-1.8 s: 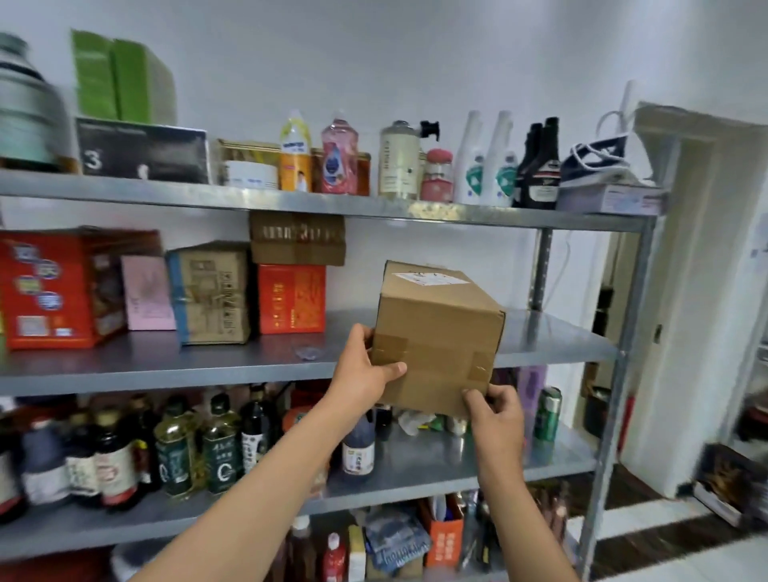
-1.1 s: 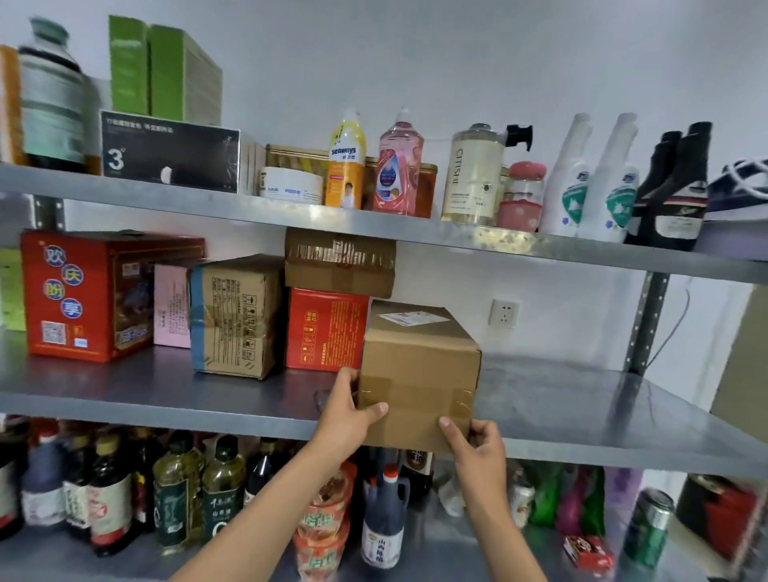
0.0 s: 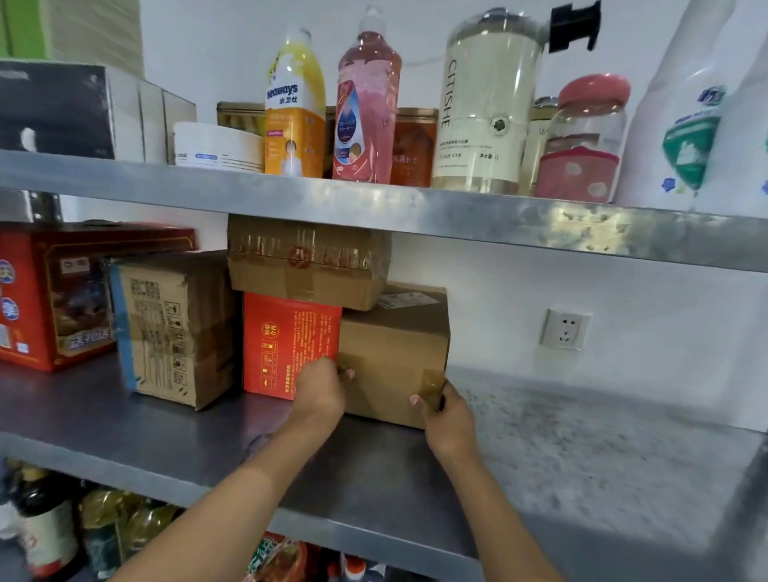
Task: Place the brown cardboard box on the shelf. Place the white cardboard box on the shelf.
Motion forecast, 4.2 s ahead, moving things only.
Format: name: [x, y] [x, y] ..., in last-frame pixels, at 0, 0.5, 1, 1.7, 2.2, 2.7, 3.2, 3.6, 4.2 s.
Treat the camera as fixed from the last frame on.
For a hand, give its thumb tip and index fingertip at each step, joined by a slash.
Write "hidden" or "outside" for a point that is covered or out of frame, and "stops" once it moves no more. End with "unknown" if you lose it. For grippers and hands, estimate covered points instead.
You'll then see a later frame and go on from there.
plain brown cardboard box: [392, 356] [394, 361] [396, 374] stops
left hand: [347, 369]/[339, 382] [352, 388]/[333, 408] [261, 556]/[265, 484] outside outside outside outside outside outside
right hand: [412, 396]/[423, 382] [413, 415]/[434, 405] [359, 573]/[398, 509] outside outside outside outside outside outside

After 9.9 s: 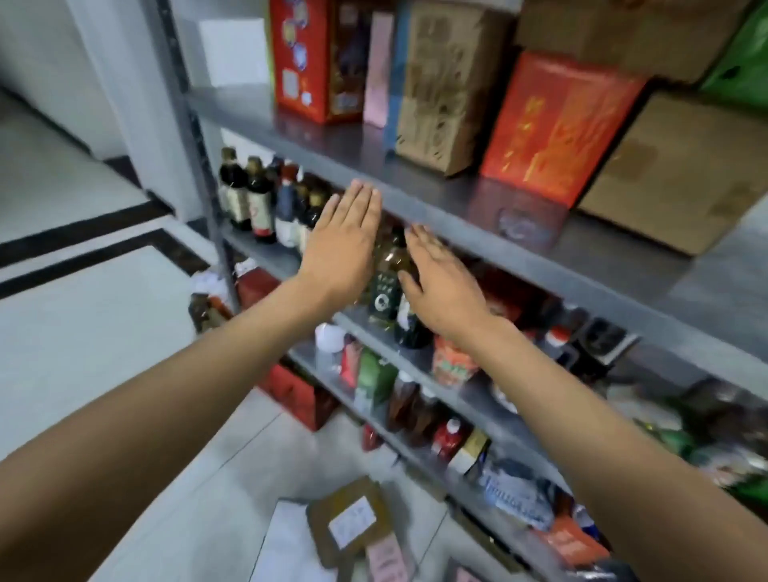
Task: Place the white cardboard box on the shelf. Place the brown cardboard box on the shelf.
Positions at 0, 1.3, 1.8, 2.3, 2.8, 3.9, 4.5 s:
brown box with yellow tape: [349, 521] [341, 518] [343, 525] [334, 510] [292, 446] [107, 254] outside
left hand: [363, 239]/[373, 186] [304, 534]/[301, 523] [322, 537]/[312, 537] [310, 523]/[303, 516] [263, 462]/[247, 448] [165, 248]/[160, 142] [573, 187]/[506, 157]
right hand: [404, 269]/[412, 223] [363, 517]/[374, 495] [356, 530]/[374, 510] [356, 520]/[369, 502] [320, 460]/[334, 434] [368, 297]/[428, 240] outside

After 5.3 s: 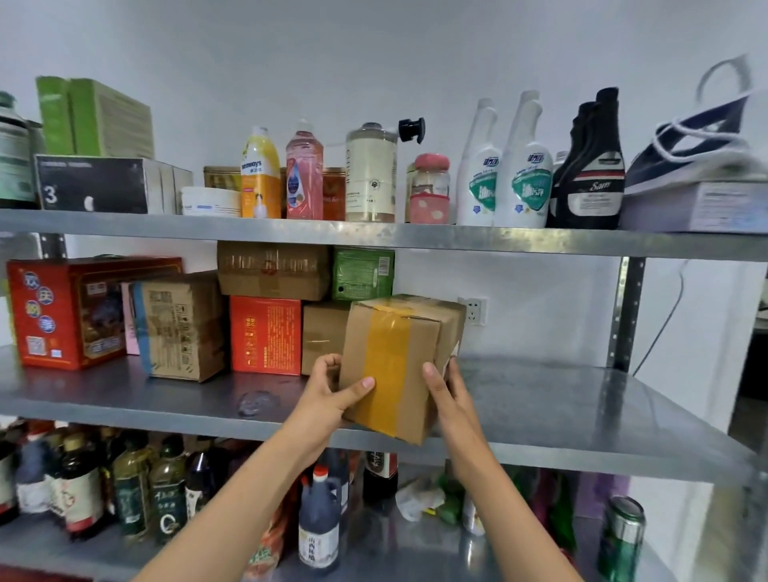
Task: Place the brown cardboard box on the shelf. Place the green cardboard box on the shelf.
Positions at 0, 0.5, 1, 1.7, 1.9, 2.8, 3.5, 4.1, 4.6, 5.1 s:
brown box with yellow tape: [400, 365] [409, 372] [404, 353] [407, 333] [406, 330] [390, 339] stops
left hand: [372, 378]/[350, 360] [378, 380]/[370, 387] [376, 362]/[376, 374] [385, 361]/[392, 369] [382, 366]/[389, 366] [258, 404]/[250, 380] outside outside outside outside
right hand: [424, 361]/[441, 344] [426, 378]/[437, 358] [417, 361]/[421, 345] [417, 336]/[420, 341] [417, 331]/[422, 340] [309, 388]/[317, 360] outside outside outside outside

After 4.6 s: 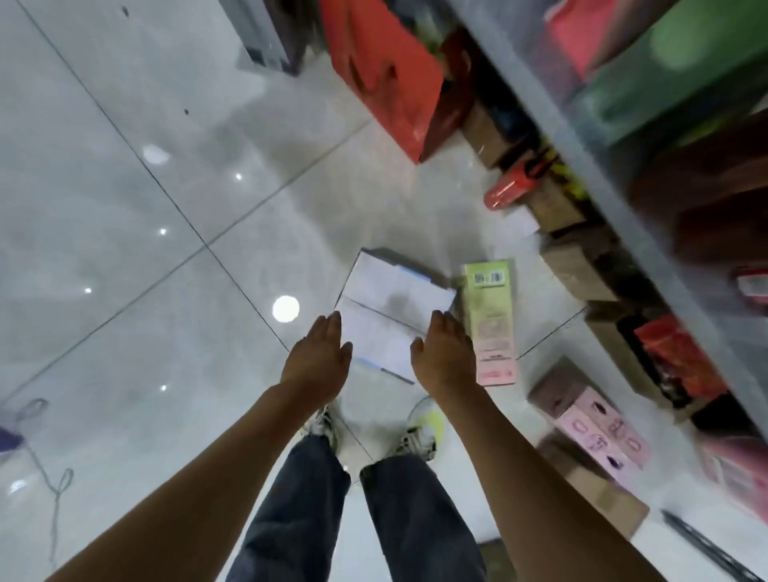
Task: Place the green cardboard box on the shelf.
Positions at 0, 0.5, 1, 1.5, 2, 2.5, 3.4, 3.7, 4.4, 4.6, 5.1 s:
green and white kiwi box: [390, 314] [392, 314] [389, 317] [378, 336] [339, 227] hidden hidden hidden hidden hidden hidden
left hand: [346, 338]/[333, 305] [353, 323]/[347, 298] [348, 310]/[339, 297] [324, 330]/[315, 329] [90, 242]/[72, 236] unknown
right hand: [422, 338]/[436, 320] [422, 341]/[439, 330] [411, 326]/[430, 326] [413, 324]/[433, 325] [533, 227]/[543, 183] unknown

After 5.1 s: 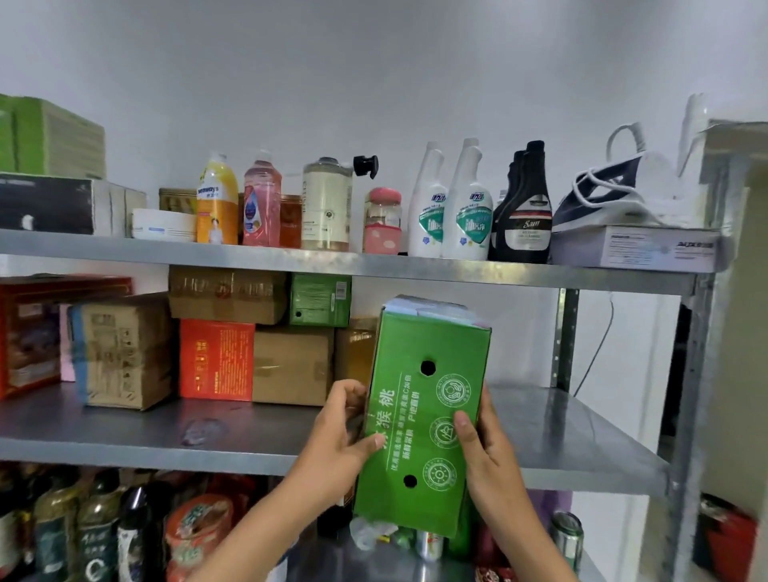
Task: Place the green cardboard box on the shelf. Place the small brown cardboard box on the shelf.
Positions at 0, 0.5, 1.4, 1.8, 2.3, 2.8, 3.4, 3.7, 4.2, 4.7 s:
green and white kiwi box: [424, 415] [440, 388] [419, 355] [419, 352] [413, 347] [413, 347] hidden hidden hidden hidden
left hand: [383, 438]/[373, 398] [419, 400]/[411, 372] [394, 355]/[385, 366] [382, 368]/[386, 371] [404, 427]/[413, 388] [395, 545]/[407, 498] outside outside outside outside
right hand: [451, 412]/[471, 372] [468, 380]/[462, 368] [432, 345]/[426, 344] [433, 352]/[439, 355] [445, 431]/[454, 406] [430, 553]/[439, 513] outside outside outside outside

